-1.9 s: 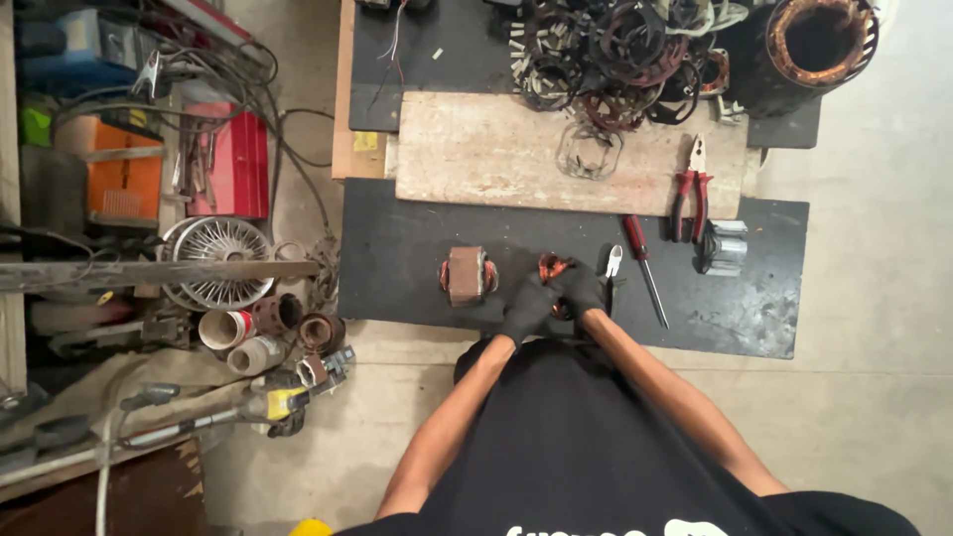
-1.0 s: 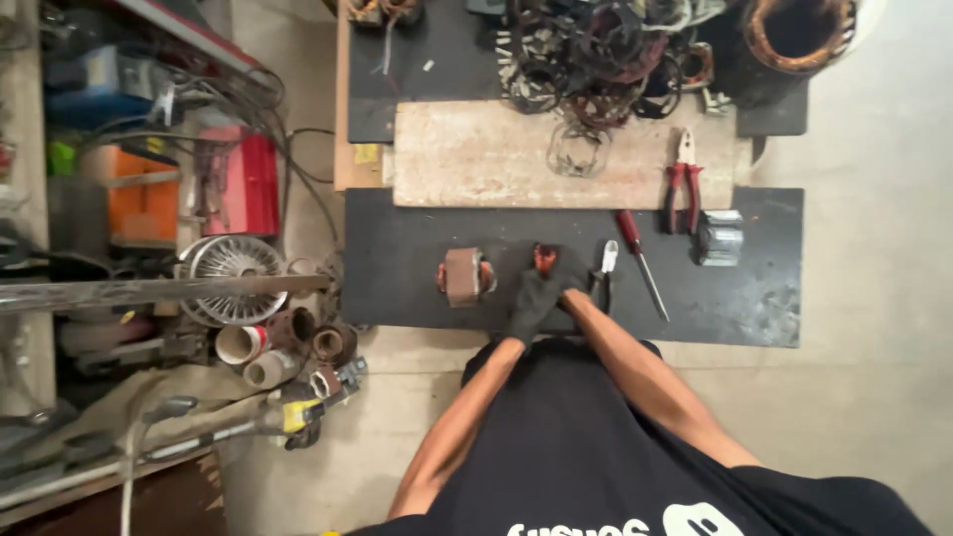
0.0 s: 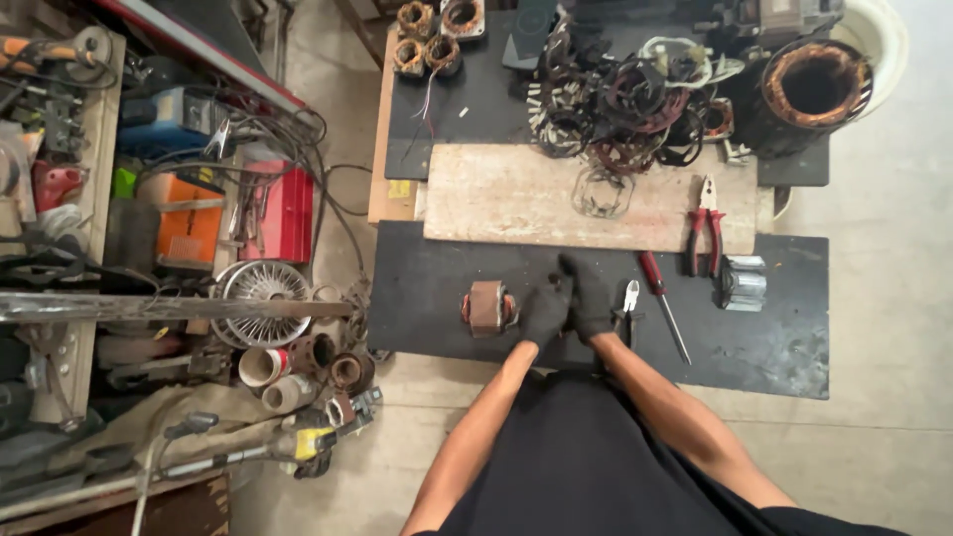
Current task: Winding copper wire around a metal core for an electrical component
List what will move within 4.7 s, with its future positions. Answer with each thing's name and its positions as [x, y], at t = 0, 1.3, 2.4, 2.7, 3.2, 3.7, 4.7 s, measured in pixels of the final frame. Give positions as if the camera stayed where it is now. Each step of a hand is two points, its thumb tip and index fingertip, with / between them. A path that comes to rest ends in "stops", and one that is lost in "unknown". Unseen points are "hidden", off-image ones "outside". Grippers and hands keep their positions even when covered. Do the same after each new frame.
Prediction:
copper wire coil: hidden [557, 290] [569, 305] [555, 284] [564, 310] stops
left hand: [558, 308]/[562, 286] [544, 268]/[551, 299] [539, 279]/[546, 296] [558, 269]/[567, 270] [547, 278]/[545, 292] [559, 296]/[543, 312] [549, 289]/[551, 307]
right hand: [555, 283]/[561, 255] [549, 287]/[549, 277] [565, 266]/[563, 265] [563, 258]/[573, 257] [552, 291]/[555, 272] [562, 307]/[562, 289] [561, 302]/[564, 292]

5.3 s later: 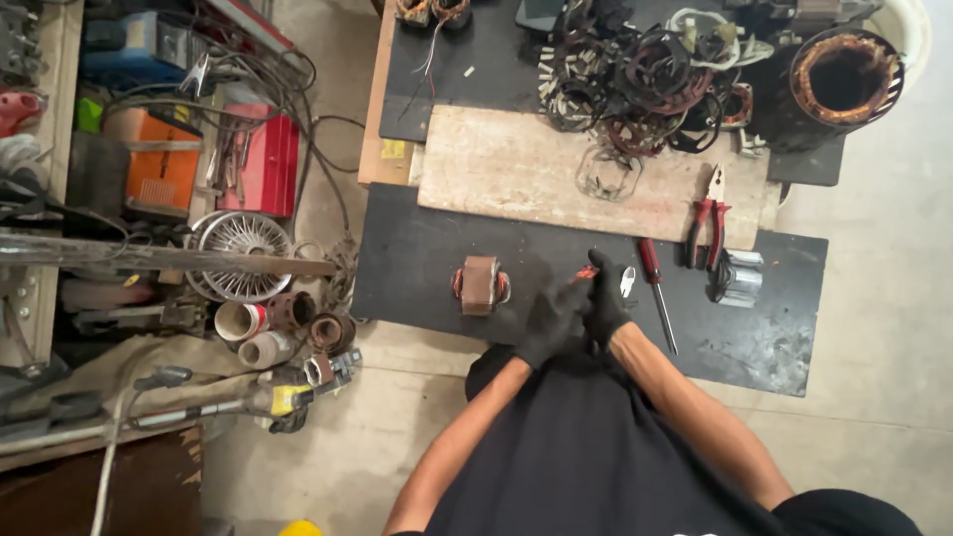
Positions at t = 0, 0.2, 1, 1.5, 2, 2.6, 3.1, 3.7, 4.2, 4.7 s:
copper wire coil: [585, 281] [585, 290] [558, 273] stops
black-handled wire cutters: [625, 289] [625, 289] [621, 297] [561, 268] [560, 261] [557, 257] [538, 255] stops
left hand: [580, 298]/[583, 293] [590, 302]/[587, 314] [597, 287]/[576, 278] [582, 273]/[585, 257] [590, 319]/[590, 297] [549, 353]/[551, 338] [444, 277]/[444, 277] [460, 263]/[464, 270] [464, 270]/[469, 278] [469, 296]/[471, 286]
right hand: [585, 250]/[580, 275] [581, 254]/[583, 277] [586, 315]/[625, 297] [569, 278]/[564, 261] [559, 285]/[559, 263] [557, 281]/[564, 260] [506, 285]/[510, 264] [497, 281]/[502, 277] [500, 288]/[498, 284] [516, 284]/[518, 273]

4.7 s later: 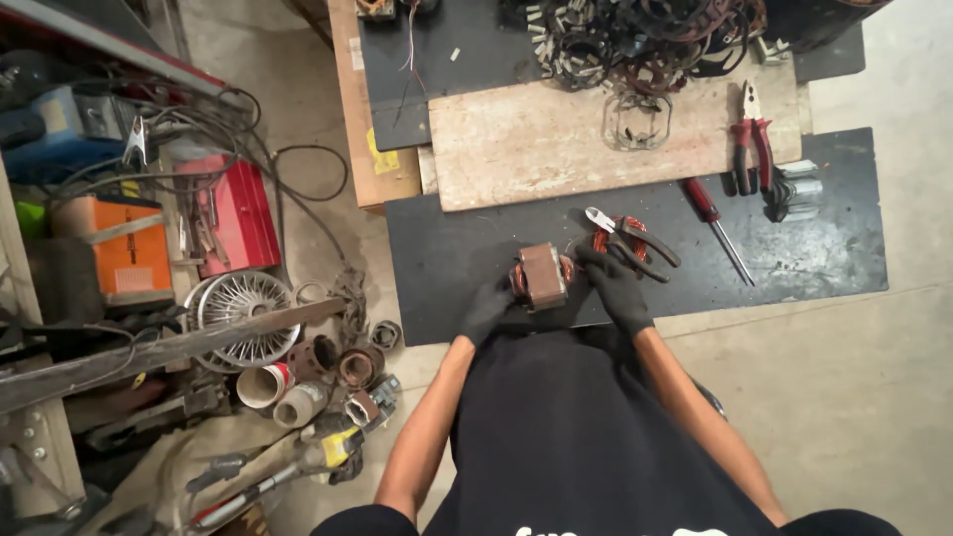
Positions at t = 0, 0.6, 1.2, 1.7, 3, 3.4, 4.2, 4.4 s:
left hand: [523, 290]/[521, 280] [519, 272]/[514, 277] [501, 260]/[507, 269] [508, 279]/[513, 276] [532, 280]/[527, 270] [530, 275]/[525, 271] [532, 271]/[529, 274] [511, 285]/[512, 275]
right hand: [582, 265]/[578, 252] [568, 274]/[564, 251] [558, 273]/[553, 260] [578, 258]/[572, 245] [567, 279]/[568, 259] [567, 268]/[568, 254] [559, 267]/[557, 255] [572, 260]/[573, 249]

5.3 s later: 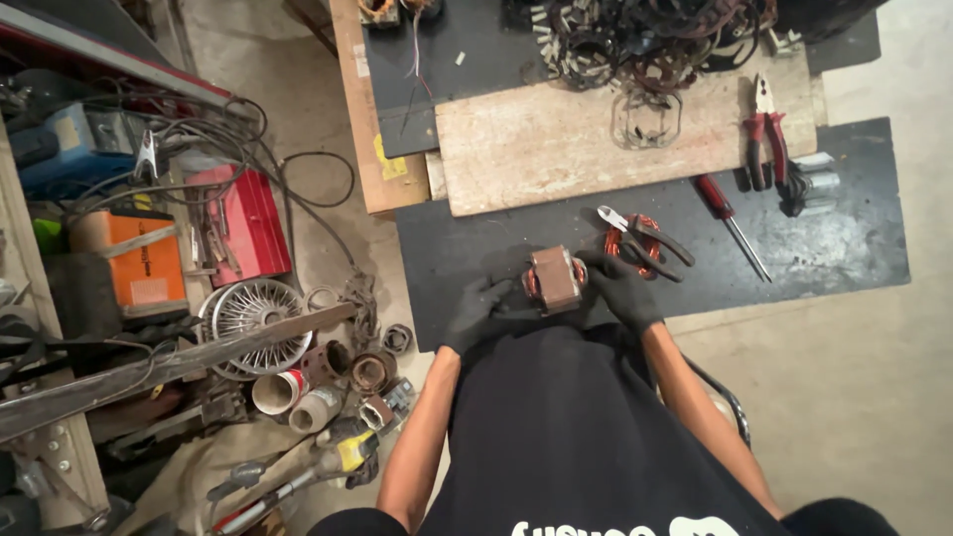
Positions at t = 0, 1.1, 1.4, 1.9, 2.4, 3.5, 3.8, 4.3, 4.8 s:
left hand: [500, 277]/[502, 288] [537, 278]/[530, 285] [533, 268]/[527, 280] [540, 290]/[542, 278] [537, 293]/[539, 283] [518, 277]/[519, 281] [523, 271]/[530, 270] [525, 279]/[526, 272] [527, 277]/[523, 278]

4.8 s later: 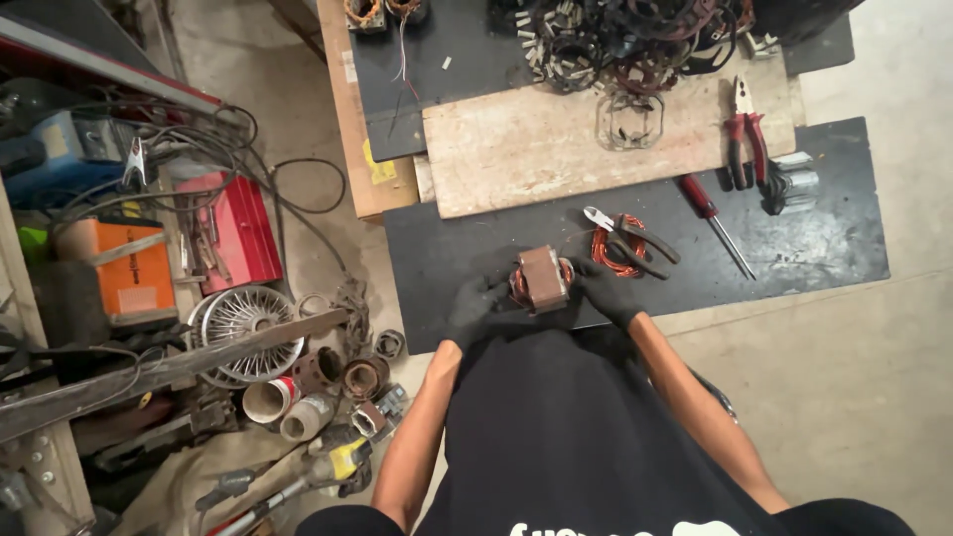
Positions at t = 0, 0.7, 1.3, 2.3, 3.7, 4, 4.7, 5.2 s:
left hand: [515, 277]/[511, 277] [532, 270]/[531, 272] [509, 280]/[508, 283] [532, 284]/[527, 280] [492, 280]/[490, 290] [494, 268]/[493, 269] [527, 292]/[530, 279] [518, 277]/[518, 275]

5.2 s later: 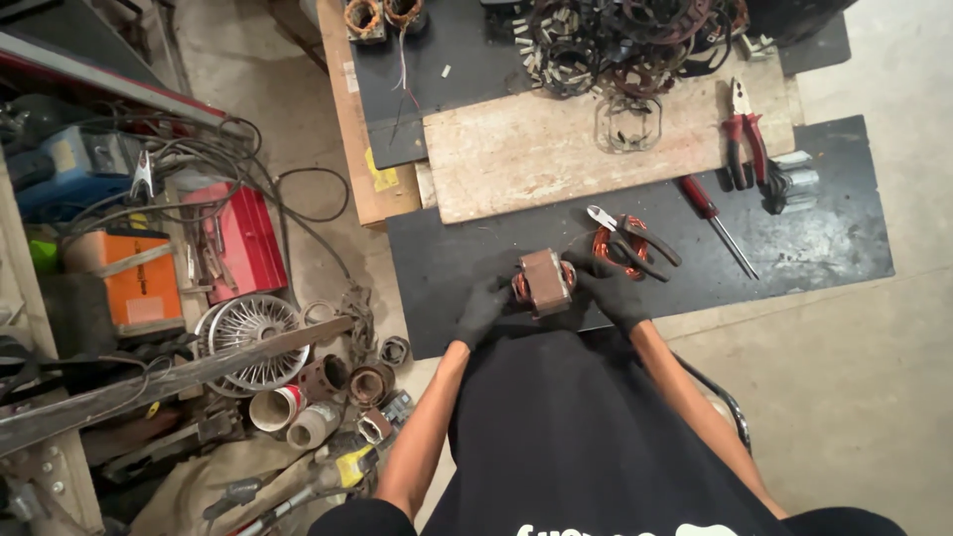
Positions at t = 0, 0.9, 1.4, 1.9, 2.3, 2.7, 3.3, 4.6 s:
left hand: [520, 280]/[520, 278] [524, 292]/[522, 282] [530, 288]/[532, 278] [500, 274]/[502, 279] [516, 276]/[513, 283] [491, 274]/[510, 272] [524, 274]/[524, 270] [512, 275]/[507, 283]

